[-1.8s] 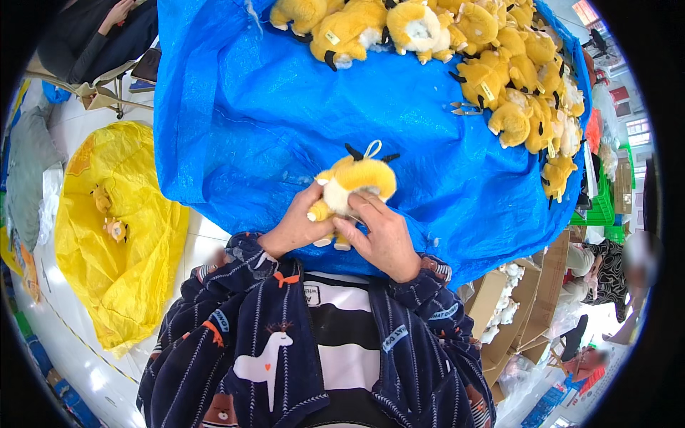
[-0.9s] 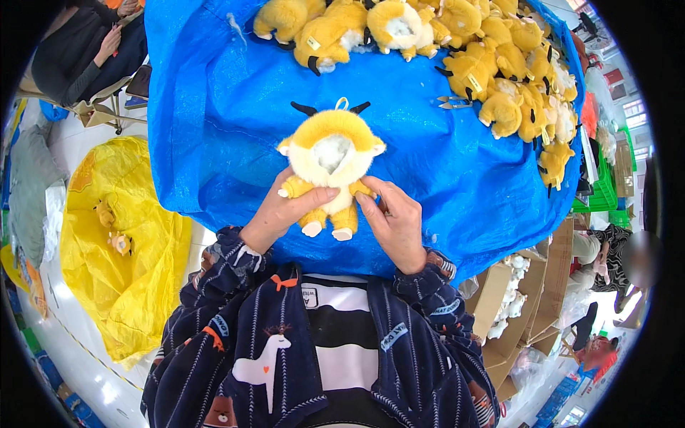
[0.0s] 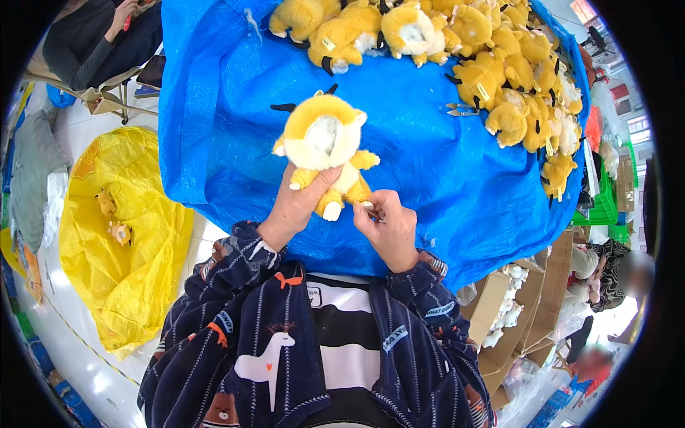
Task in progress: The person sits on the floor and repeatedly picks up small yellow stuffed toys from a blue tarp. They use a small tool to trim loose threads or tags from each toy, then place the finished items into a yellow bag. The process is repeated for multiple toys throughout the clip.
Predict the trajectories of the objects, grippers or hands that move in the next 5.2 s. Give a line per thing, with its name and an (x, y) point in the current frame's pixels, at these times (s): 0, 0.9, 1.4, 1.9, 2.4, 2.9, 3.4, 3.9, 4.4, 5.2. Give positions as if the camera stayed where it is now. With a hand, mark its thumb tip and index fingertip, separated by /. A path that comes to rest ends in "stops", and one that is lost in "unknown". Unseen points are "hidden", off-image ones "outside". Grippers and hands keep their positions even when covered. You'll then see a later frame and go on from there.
yellow horned plush toy: (324, 153) (67, 197) (119, 235) stops
yellow horned plush toy: (345, 37) (345, 37) (336, 42) (342, 187) (323, 201) (298, 201) (320, 202) (326, 211) (331, 223) (341, 210)
white-handled awl: (376, 216) (374, 141) (372, 100) (400, 225) (399, 212) (399, 201) (398, 192) (331, 219) (333, 229) (343, 229)
left hand: (336, 169)/(335, 146) (82, 220)/(79, 193) (287, 177)/(282, 150) (325, 195)/(317, 161) (315, 188)/(311, 166) (290, 181)/(290, 167) (309, 195)/(308, 180) (319, 204)/(313, 191) (316, 227)/(324, 198) (340, 236)/(345, 197)
right hand: (353, 211)/(369, 199) (342, 121)/(348, 111) (362, 62)/(360, 68) (386, 187)/(375, 185) (382, 186)/(378, 185) (365, 201)/(366, 198) (372, 197)/(369, 192) (324, 226)/(329, 213) (332, 238)/(340, 228) (330, 240)/(334, 212)

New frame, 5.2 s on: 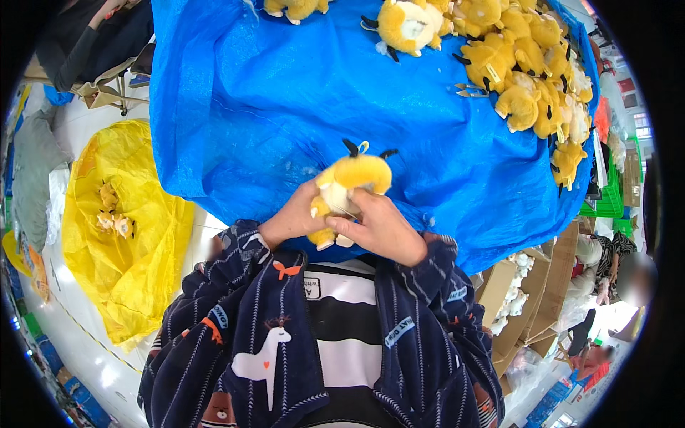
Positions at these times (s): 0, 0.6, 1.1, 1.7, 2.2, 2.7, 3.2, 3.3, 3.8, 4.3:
yellow horned plush toy: (347, 195) (351, 197) (348, 195) (346, 161) (343, 158) (344, 171) (344, 174) (344, 173) (341, 141) (338, 145)
white-handled awl: (349, 215) (354, 213) hidden hidden hidden hidden hidden hidden hidden (369, 201)
left hand: (346, 222)/(351, 181) (351, 224)/(357, 173) (348, 222)/(354, 173) (342, 181)/(350, 161) (347, 179)/(354, 160) (347, 171)/(351, 156) (338, 167)/(349, 156) (336, 163)/(351, 158) (343, 164)/(352, 151) (336, 176)/(345, 157)
right hand: (335, 226)/(339, 197) (338, 229)/(341, 216) (358, 184)/(364, 176) (378, 186)/(381, 176) (385, 178)/(382, 163) (366, 185)/(372, 182) (371, 175)/(380, 155) (374, 173)/(382, 154) (374, 192)/(386, 162) (360, 193)/(373, 185)

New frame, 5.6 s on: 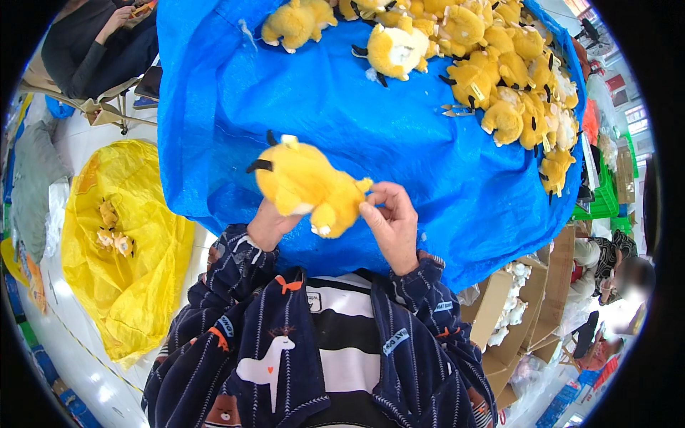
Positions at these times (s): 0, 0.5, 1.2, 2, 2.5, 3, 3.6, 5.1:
yellow horned plush toy: (308, 187) (313, 193) (300, 201) hidden hidden (172, 202) (209, 180) (150, 270)
yellow horned plush toy: (399, 49) (399, 49) (399, 49) (406, 46) (359, 184) (368, 176) (350, 188) (338, 178)
left hand: (293, 185)/(309, 163) (301, 187)/(316, 171) (282, 180)/(307, 172) (179, 180)/(177, 171) (355, 217)/(341, 157) (191, 241)/(191, 236) (224, 189)/(218, 190) (219, 243)/(211, 234)
right hand: (358, 209)/(364, 201) (357, 203)/(359, 206) (321, 233)/(334, 233) (387, 74)/(401, 70) (387, 178)/(381, 163) (396, 169)/(390, 166) (351, 207)/(355, 196) (361, 184)/(357, 180)

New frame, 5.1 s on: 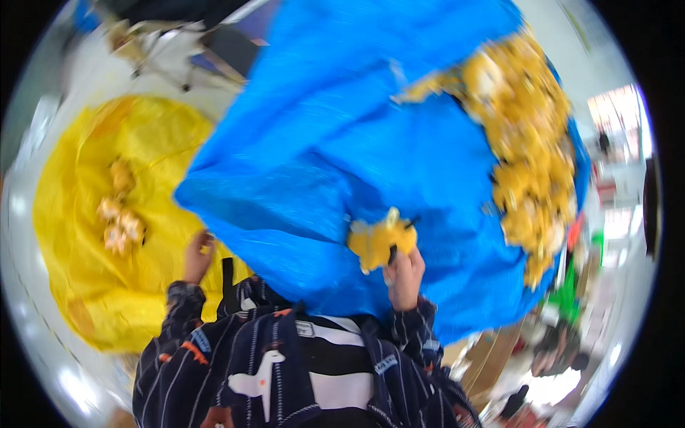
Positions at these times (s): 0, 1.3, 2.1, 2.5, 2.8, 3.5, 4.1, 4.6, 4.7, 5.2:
yellow horned plush toy: (381, 240) (422, 280) (409, 277) (403, 277) (393, 275) (405, 275) (407, 277) (408, 275) (411, 277) (410, 272)
white-handled awl: hidden hidden (434, 278) hidden hidden hidden (382, 300) (399, 289) (403, 287) hidden
left hand: (213, 247)/(207, 234) (410, 296)/(408, 275) (389, 242)/(394, 235) (387, 249)/(389, 240) (381, 247)/(393, 231) (386, 260)/(394, 234) (381, 286)/(392, 260) (381, 283)/(392, 252) (380, 284)/(391, 255) (388, 282)/(395, 253)
right hand: (397, 250)/(392, 244) (417, 272)/(401, 257) (420, 271)/(410, 269) (408, 278)/(407, 283) (389, 283)/(394, 287) (406, 279)/(406, 282) (382, 301)/(389, 285) (403, 295)/(416, 279) (400, 287)/(414, 271) (435, 270)/(434, 266)

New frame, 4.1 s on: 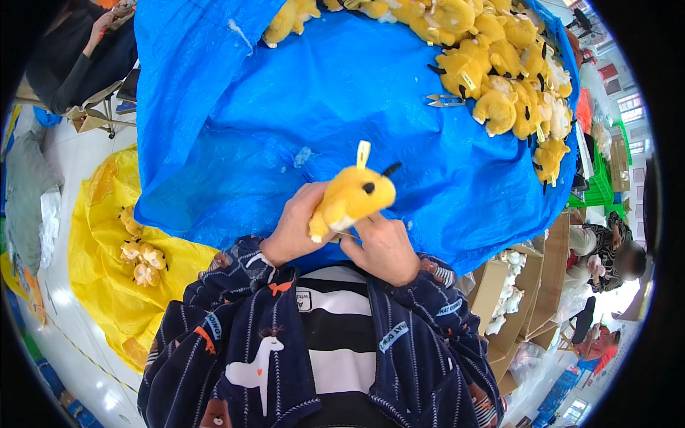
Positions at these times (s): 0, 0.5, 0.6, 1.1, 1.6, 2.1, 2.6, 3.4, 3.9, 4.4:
yellow horned plush toy: (352, 199) (348, 195) (354, 197) (347, 190) (332, 170) (338, 167) (348, 182) (330, 162) (337, 163) (332, 154)
white-handled awl: (347, 235) (351, 216) (352, 211) hidden hidden hidden hidden hidden (375, 242) (382, 225)
left hand: (341, 221)/(341, 188) (344, 218)/(342, 181) (344, 220)/(344, 185) (344, 213)/(343, 181) (335, 188)/(339, 167) (343, 188)/(338, 163) (347, 209)/(338, 181) (337, 179)/(336, 158) (340, 195)/(345, 169) (342, 180)/(336, 155)
right hand: (349, 237)/(347, 216) (357, 221)/(363, 197) (352, 213)/(356, 189) (384, 181)/(385, 179) (367, 201)/(364, 200) (354, 225)/(357, 215) (370, 182)/(377, 176) (344, 227)/(357, 197) (389, 192)/(375, 196) (365, 212)/(372, 208)

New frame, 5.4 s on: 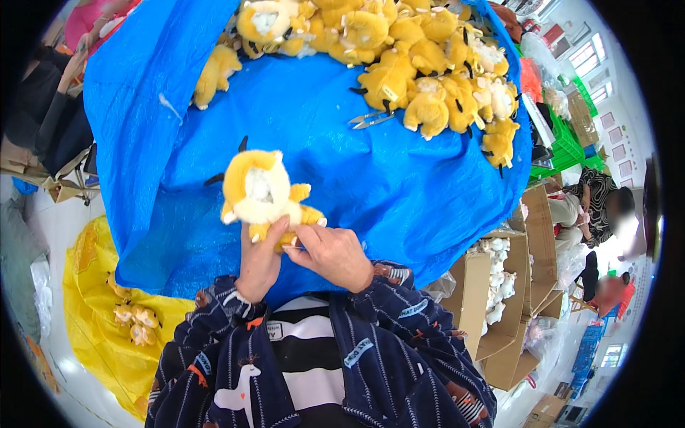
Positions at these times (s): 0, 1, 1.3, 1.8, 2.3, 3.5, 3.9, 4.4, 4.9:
yellow horned plush toy: (268, 198) (257, 198) (268, 213) (273, 218) (276, 219) (270, 210) (288, 222) (47, 295) (121, 344)
metal thread snips: (370, 120) (380, 127) (411, 138) (307, 220) (308, 218) (316, 258) (333, 231) (426, 147) (451, 139)
left hand: (284, 220)/(272, 198) (249, 209)/(275, 196) (247, 212)/(288, 202) (252, 210)/(293, 202) (258, 213)/(296, 206) (270, 231)/(270, 211) (282, 244)/(281, 219) (71, 311)/(57, 244) (219, 239)/(241, 217)
right hand: (291, 251)/(303, 239) (387, 131)/(380, 118) (395, 141)/(397, 126) (315, 229)/(315, 201) (315, 227)/(317, 203) (299, 256)/(310, 247) (308, 241)/(308, 230) (403, 145)/(414, 139) (427, 130)/(434, 120)

